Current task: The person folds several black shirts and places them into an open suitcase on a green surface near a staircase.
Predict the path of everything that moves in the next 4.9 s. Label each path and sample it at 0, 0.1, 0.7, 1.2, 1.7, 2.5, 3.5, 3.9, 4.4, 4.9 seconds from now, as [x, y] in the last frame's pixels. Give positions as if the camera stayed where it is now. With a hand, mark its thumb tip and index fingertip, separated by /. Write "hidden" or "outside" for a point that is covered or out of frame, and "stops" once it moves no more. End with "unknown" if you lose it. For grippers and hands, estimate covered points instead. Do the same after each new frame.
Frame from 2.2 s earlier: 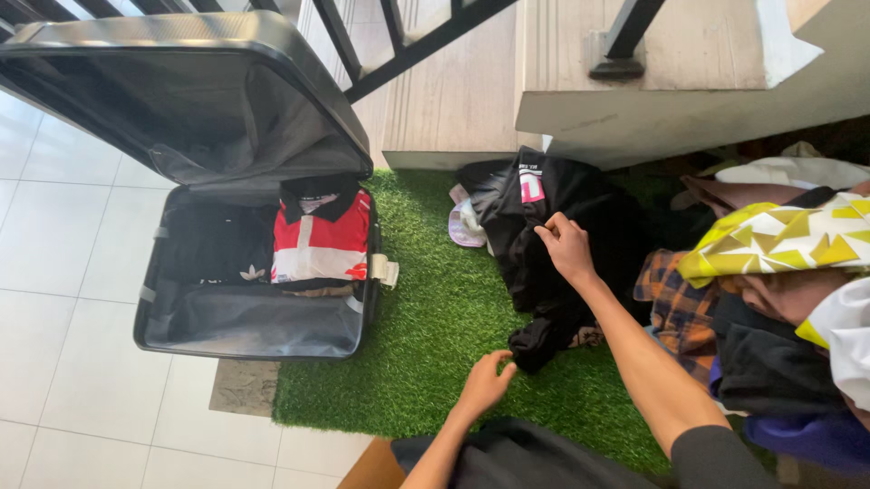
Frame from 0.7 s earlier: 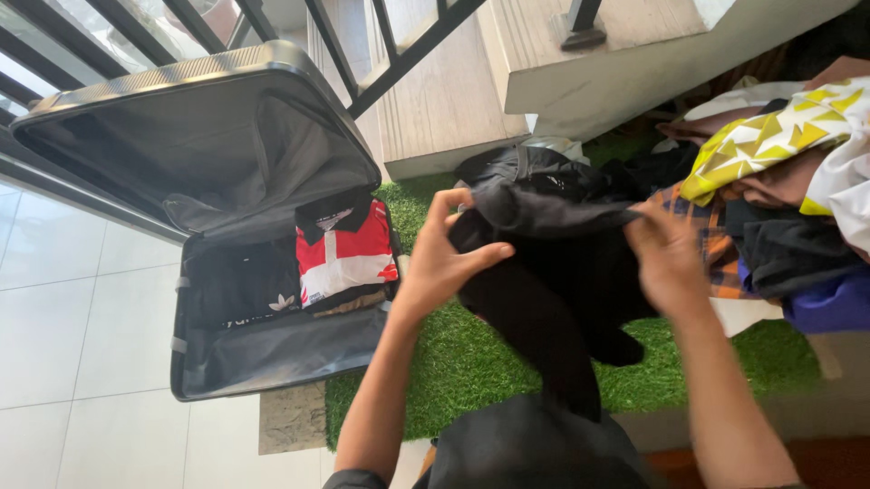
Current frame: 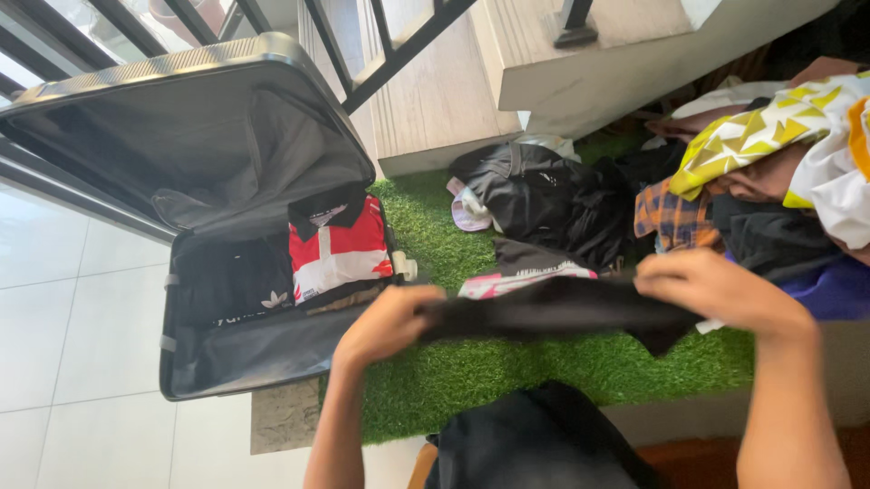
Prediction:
black T-shirt with pink and white print: [557, 302] [575, 347] [530, 235] [520, 243] [519, 267] [518, 278] [521, 292] [521, 290] [517, 279] [524, 287]
left hand: [433, 316]/[449, 300] [435, 396]/[455, 374] [446, 175]/[430, 159] [529, 327]/[495, 329] [444, 335]/[436, 331] [436, 384]/[439, 380] [443, 384]/[422, 373] [444, 231]/[438, 221] [429, 198]/[425, 189] [446, 256]/[414, 227]
right hand: [648, 291]/[652, 287] [724, 356]/[703, 345] [583, 146]/[593, 128] [557, 314]/[577, 300] [592, 327]/[597, 339] [625, 345]/[623, 352] [642, 345]/[652, 331] [539, 194]/[542, 177] [568, 173]/[573, 171] [586, 192]/[603, 183]

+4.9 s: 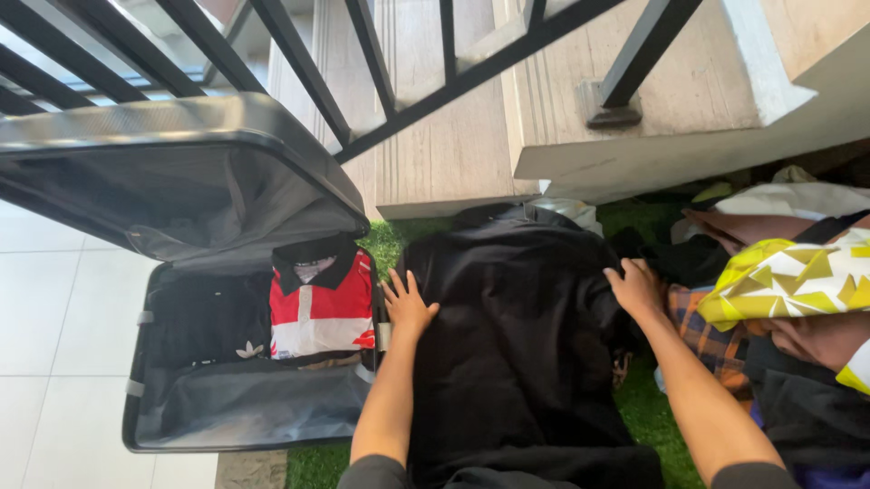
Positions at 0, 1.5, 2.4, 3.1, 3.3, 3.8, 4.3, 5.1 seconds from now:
black T-shirt with pink and white print: [517, 346] [516, 346] [531, 337] [536, 344] [531, 350] stops
left hand: [437, 307]/[406, 270] [421, 451]/[405, 438] [436, 443]/[419, 431] [442, 466]/[423, 438] [444, 488]/[422, 443] outside/[497, 456] outside/[451, 477] [431, 487]/[427, 479]
right hand: [601, 265]/[622, 255] [643, 443]/[658, 444] [411, 323]/[399, 293] [409, 254]/[420, 260] [399, 267]/[417, 261] [483, 266]/[504, 234] [537, 235]/[534, 230] [467, 236]/[472, 219]

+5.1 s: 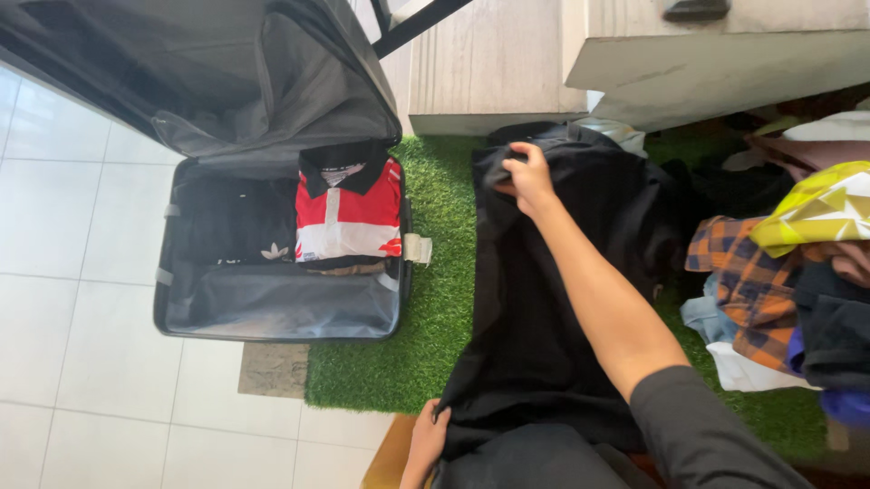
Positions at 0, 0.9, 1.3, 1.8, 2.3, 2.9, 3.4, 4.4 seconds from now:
black T-shirt with pink and white print: [560, 292] [539, 286] [544, 290] [543, 301] [550, 280] [563, 283] [576, 287] [573, 291]
left hand: [451, 409]/[447, 403] [453, 407]/[425, 373] [438, 417]/[434, 400] [451, 419]/[434, 401] [469, 429]/[450, 403] [463, 417]/[446, 390] [519, 445]/[521, 405] [502, 414]/[483, 385]
right hand: [505, 161]/[511, 145] [621, 412]/[659, 402] [651, 417]/[669, 416] [557, 329]/[568, 315] [418, 201]/[440, 188] [479, 164]/[487, 164] [596, 177]/[603, 177] [533, 361]/[519, 360]

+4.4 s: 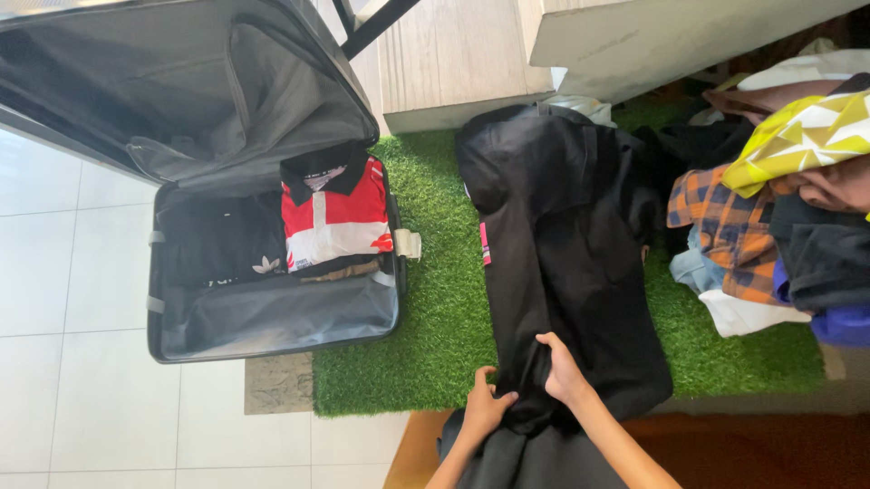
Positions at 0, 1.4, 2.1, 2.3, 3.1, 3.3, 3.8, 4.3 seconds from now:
left hand: [516, 394]/[494, 370] [510, 414]/[515, 414] [488, 431]/[488, 425] [504, 404]/[490, 390] [513, 372]/[496, 349] [525, 364]/[512, 346] [559, 235]/[552, 229] [643, 213]/[641, 188]
right hand: [539, 338]/[526, 340] [538, 406]/[537, 380] [543, 405]/[550, 373] [540, 400]/[552, 369] [555, 331]/[562, 311] [542, 260]/[546, 242] [628, 230]/[641, 225] [618, 354]/[642, 342]

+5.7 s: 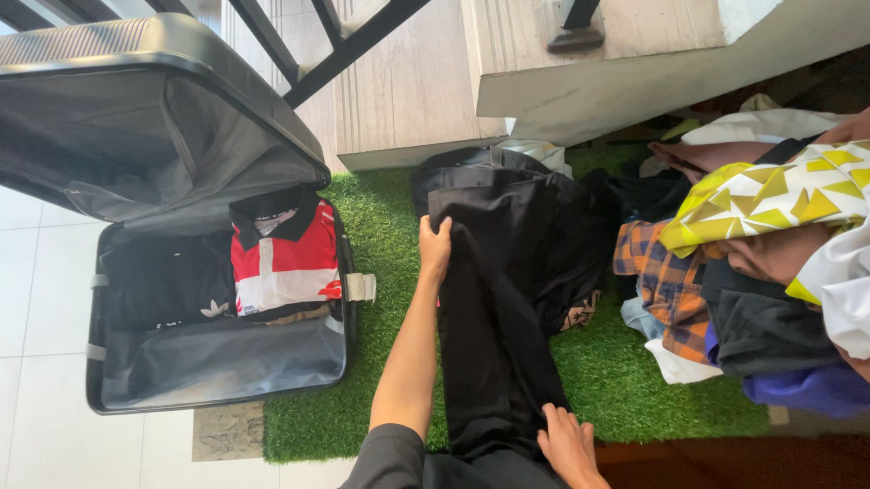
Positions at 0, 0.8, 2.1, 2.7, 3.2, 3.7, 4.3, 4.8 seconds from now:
black T-shirt with pink and white print: [492, 306] [487, 307] [486, 305] [482, 288] stops
left hand: [449, 217]/[436, 213] [450, 298]/[428, 275] [465, 454]/[434, 416] [457, 359]/[448, 349] [450, 344]/[438, 333] [446, 343]/[460, 341] [445, 340]/[453, 335] [449, 335]/[440, 326]
right hand: [541, 428]/[544, 403] [540, 431]/[553, 409] [541, 428]/[560, 400] [524, 370]/[537, 348] [545, 338]/[553, 331] [531, 349]/[526, 346] [533, 340]/[528, 335] [529, 345]/[538, 323]

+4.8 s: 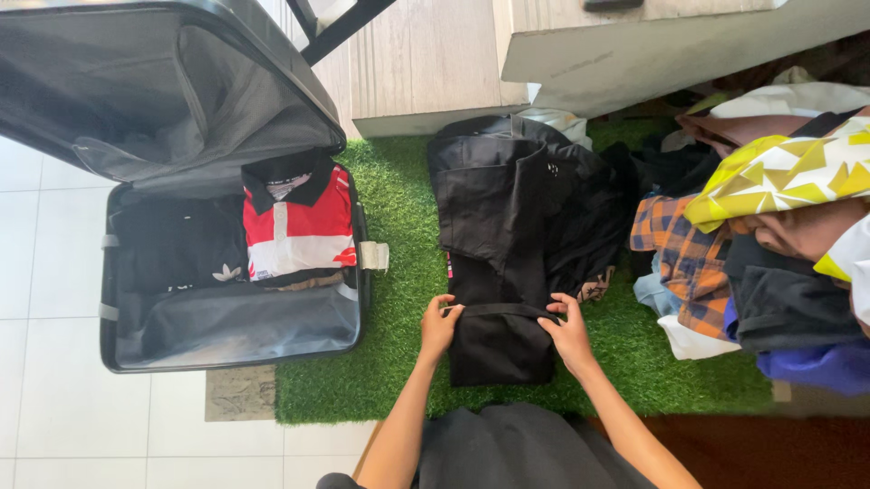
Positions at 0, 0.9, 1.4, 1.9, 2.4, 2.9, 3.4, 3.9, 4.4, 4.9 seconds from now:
black T-shirt with pink and white print: [493, 261] [489, 260] [495, 256] [490, 223] [490, 217] [490, 218] [493, 207] [499, 236] [497, 261] [487, 255]
left hand: [460, 309]/[451, 300] [453, 362]/[461, 334] [450, 370]/[472, 341] [447, 248]/[448, 242] [452, 229]/[438, 222] [451, 214]/[428, 192] [442, 168]/[443, 163] [454, 216]/[457, 201] [447, 299]/[454, 283] [447, 228]/[436, 211]
right hand: [540, 321]/[550, 300] [559, 361]/[545, 341] [563, 352]/[531, 331] [549, 248]/[548, 239] [526, 232]/[540, 217] [527, 206]/[550, 194] [537, 162]/[547, 150] [561, 237]/[553, 228] [558, 279]/[546, 263] [501, 236]/[505, 219]

